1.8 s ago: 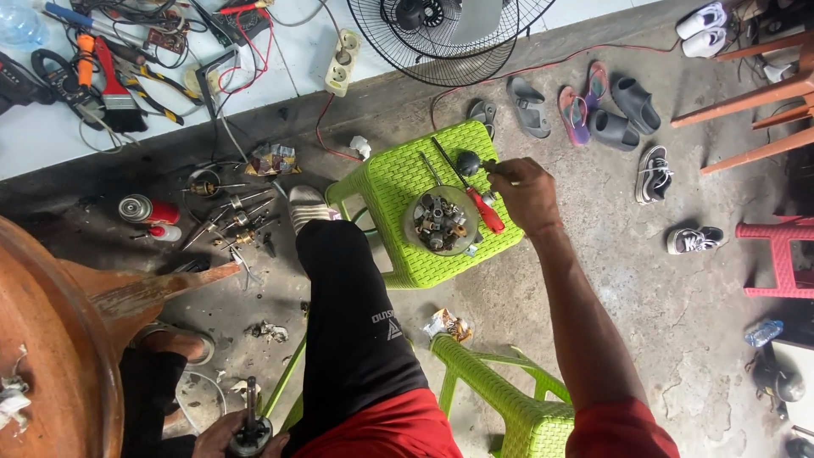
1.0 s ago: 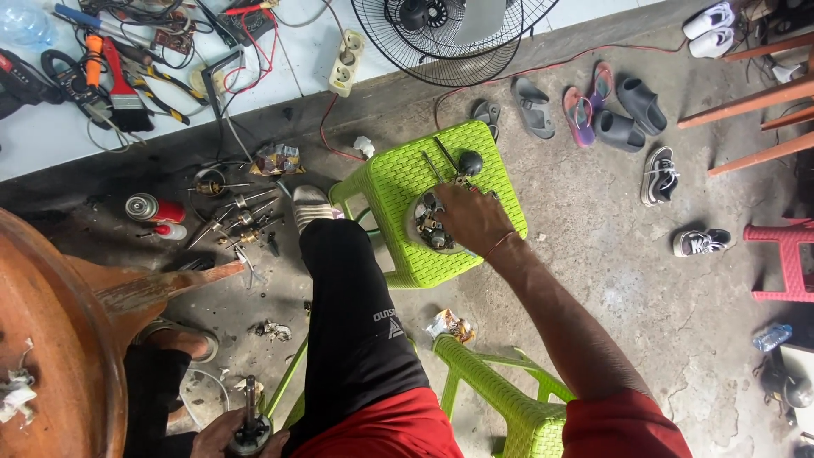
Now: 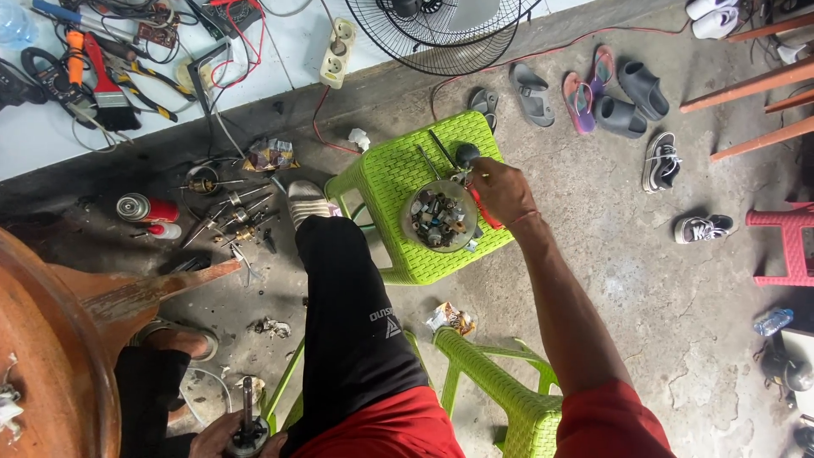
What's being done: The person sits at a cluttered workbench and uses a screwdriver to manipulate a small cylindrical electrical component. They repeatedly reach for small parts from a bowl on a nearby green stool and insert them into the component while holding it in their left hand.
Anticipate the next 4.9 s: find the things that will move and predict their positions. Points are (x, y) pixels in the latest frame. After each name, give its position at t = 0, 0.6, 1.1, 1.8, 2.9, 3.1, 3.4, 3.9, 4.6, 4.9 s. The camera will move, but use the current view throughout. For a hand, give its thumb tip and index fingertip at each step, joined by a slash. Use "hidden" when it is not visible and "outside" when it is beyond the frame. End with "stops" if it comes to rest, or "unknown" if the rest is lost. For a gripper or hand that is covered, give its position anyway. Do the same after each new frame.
left hand: (289, 431)/(260, 429) (287, 438)/(258, 425) (287, 437)/(256, 422) (286, 436)/(251, 418) (288, 434)/(254, 422) (287, 435)/(251, 418) (290, 432)/(253, 416) (291, 431)/(261, 416) (289, 429)/(251, 412) (290, 429)/(252, 409)
right hand: (471, 173)/(467, 167) (443, 208)/(447, 205) (450, 190)/(442, 186) (452, 199)/(434, 189) (457, 221)/(449, 209) (458, 223)/(435, 212) (456, 234)/(445, 198) (450, 228)/(437, 207) (450, 234)/(427, 209) (442, 200)/(436, 188)

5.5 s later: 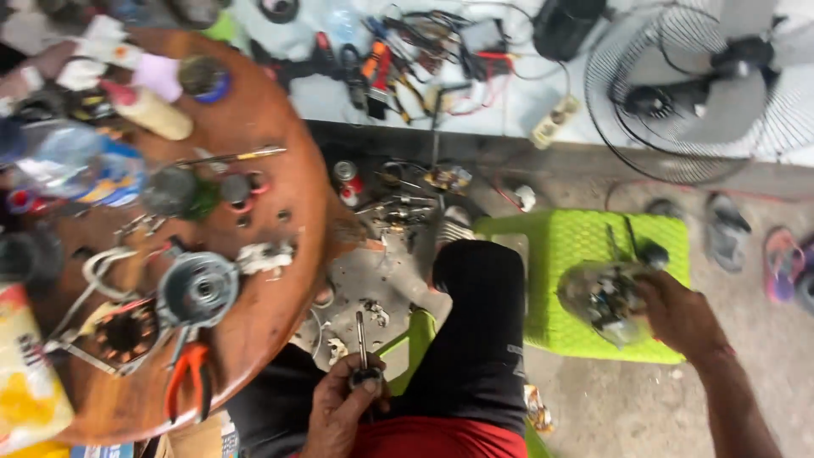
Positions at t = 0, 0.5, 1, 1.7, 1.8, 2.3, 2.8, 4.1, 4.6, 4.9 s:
clear plastic bowl of small parts: (607, 300) (309, 336) (191, 365) (161, 365) (154, 368) (168, 362) (191, 358) (182, 356) (178, 357) (176, 354)
motor rotor with steel shaft: (365, 378) (214, 440) (138, 452) (137, 447) (133, 450) (152, 439) (156, 433) stops
left hand: (375, 380)/(376, 364) (255, 428)/(221, 380) (171, 430)/(124, 385) (154, 422)/(129, 397) (149, 424)/(124, 399) (168, 413)/(140, 394) (171, 404)/(151, 394) (167, 405)/(140, 387) stops
right hand: (642, 285)/(638, 281) (349, 322)/(344, 297) (218, 359)/(224, 319) (142, 385)/(118, 378) (145, 380)/(133, 378) (156, 375)/(129, 372) (193, 354)/(175, 354) (173, 363)/(163, 362) (190, 388)/(152, 394) (177, 387)/(155, 384)

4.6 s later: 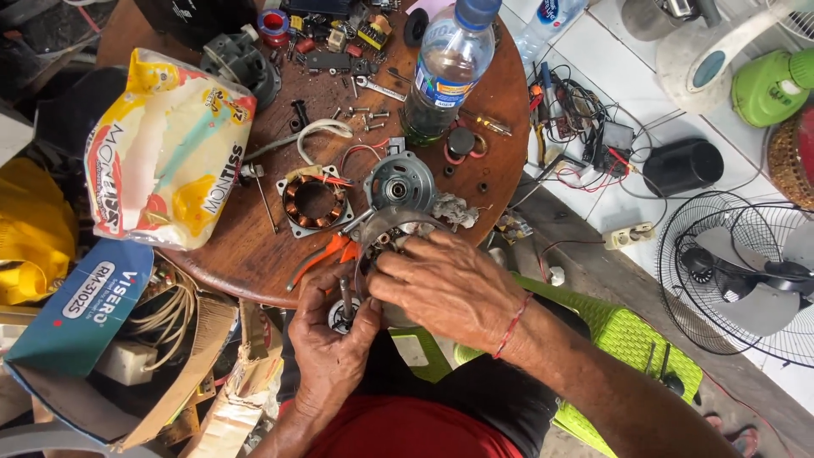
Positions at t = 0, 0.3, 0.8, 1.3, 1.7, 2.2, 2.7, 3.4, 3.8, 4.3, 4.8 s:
left hand: (371, 298)/(352, 267) (371, 298)/(352, 267) (373, 296)/(354, 267) (371, 292)/(353, 266) (370, 289)/(355, 265) (370, 288)/(353, 263) (369, 290)/(353, 264) (374, 287)/(355, 262) (369, 285)/(350, 260) stops
right hand: (406, 294)/(382, 281) (397, 287)/(379, 273) (395, 281)/(373, 264) (418, 269)/(399, 256) (415, 281)/(423, 281) (410, 285)/(410, 284) (397, 286)/(397, 279) (394, 282)/(397, 283) (396, 280)/(399, 282) (396, 282)/(402, 282) (403, 282)/(404, 281)

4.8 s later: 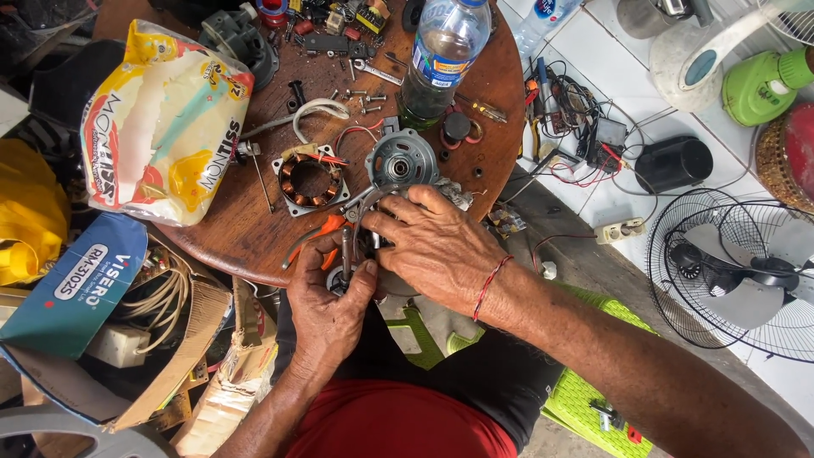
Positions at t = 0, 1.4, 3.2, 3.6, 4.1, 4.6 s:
clear plastic bowl of small parts: (404, 239) (404, 233) (653, 353) (639, 363) (656, 364) (656, 364)
motor rotor with steel shaft: (343, 279) (347, 277) hidden (412, 316) (399, 310) (406, 326)
right hand: (399, 260)/(401, 260) (422, 255)/(412, 244) (656, 386)/(660, 369) (641, 416)/(643, 413) (540, 319)/(526, 303) (500, 258)/(499, 238)

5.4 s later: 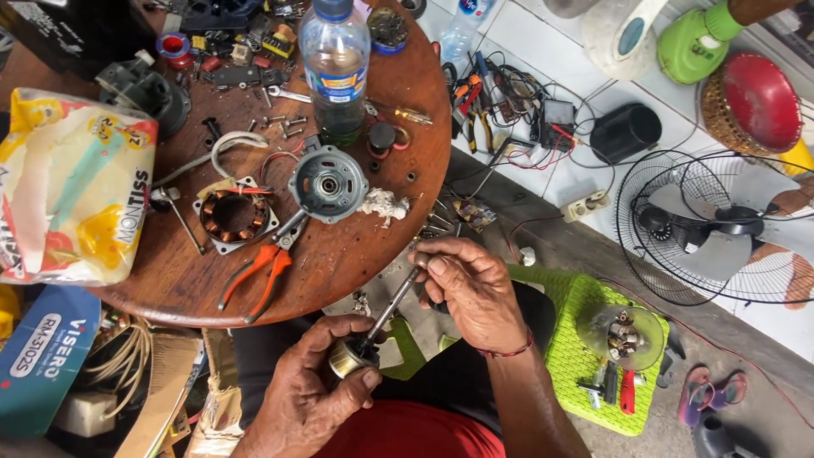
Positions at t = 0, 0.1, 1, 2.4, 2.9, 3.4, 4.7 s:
motor rotor with steel shaft: (355, 355) (357, 355) (356, 346) (342, 339) (357, 339) (363, 344) (366, 337)
small metal bushing: (420, 260) (420, 261) (376, 329) (349, 338) (365, 322) (371, 317) (395, 294)
left hand: (374, 373)/(371, 328) (377, 375)/(373, 329) (383, 369)/(350, 317) (357, 367)/(316, 319) (376, 361)/(340, 307) (387, 366)/(367, 322) (388, 360)/(361, 310)
right hand: (435, 265)/(420, 249) (435, 267)/(421, 251) (387, 343)/(385, 292) (350, 346)/(348, 328) (393, 334)/(382, 329) (385, 317)/(372, 312) (399, 304)/(395, 287)

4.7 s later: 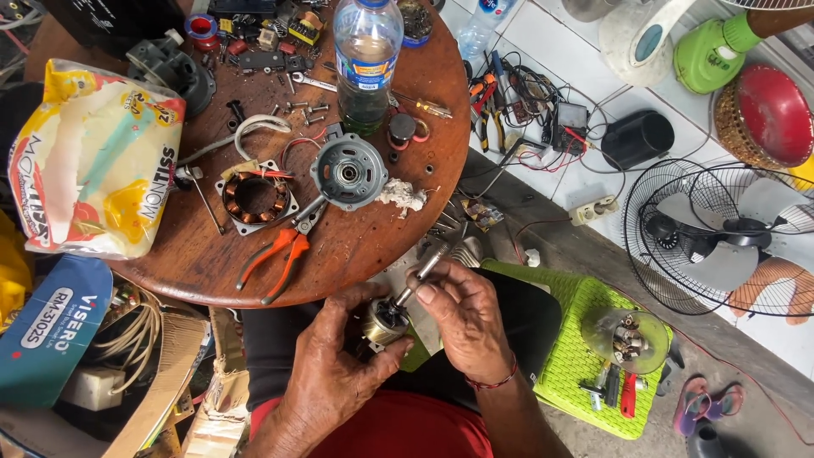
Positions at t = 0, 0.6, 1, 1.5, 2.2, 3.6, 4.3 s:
motor rotor with steel shaft: (385, 322) (380, 309) (377, 309) (384, 306) (374, 299) (353, 298) (375, 315)
small metal bushing: (413, 281) (401, 296) (383, 312) hidden hidden (442, 266) (414, 270)
left hand: (406, 345)/(381, 295) (386, 330)/(362, 296) (391, 330)/(366, 287) (399, 333)/(368, 285) (383, 326)/(371, 266) (373, 325)/(350, 280) (408, 310)/(404, 297)
right hand: (418, 291)/(414, 275) (404, 306)/(404, 293) (383, 323)/(383, 305) (409, 303)/(411, 290) (417, 304)/(416, 287) (467, 263)/(439, 234) (472, 272)/(410, 283)

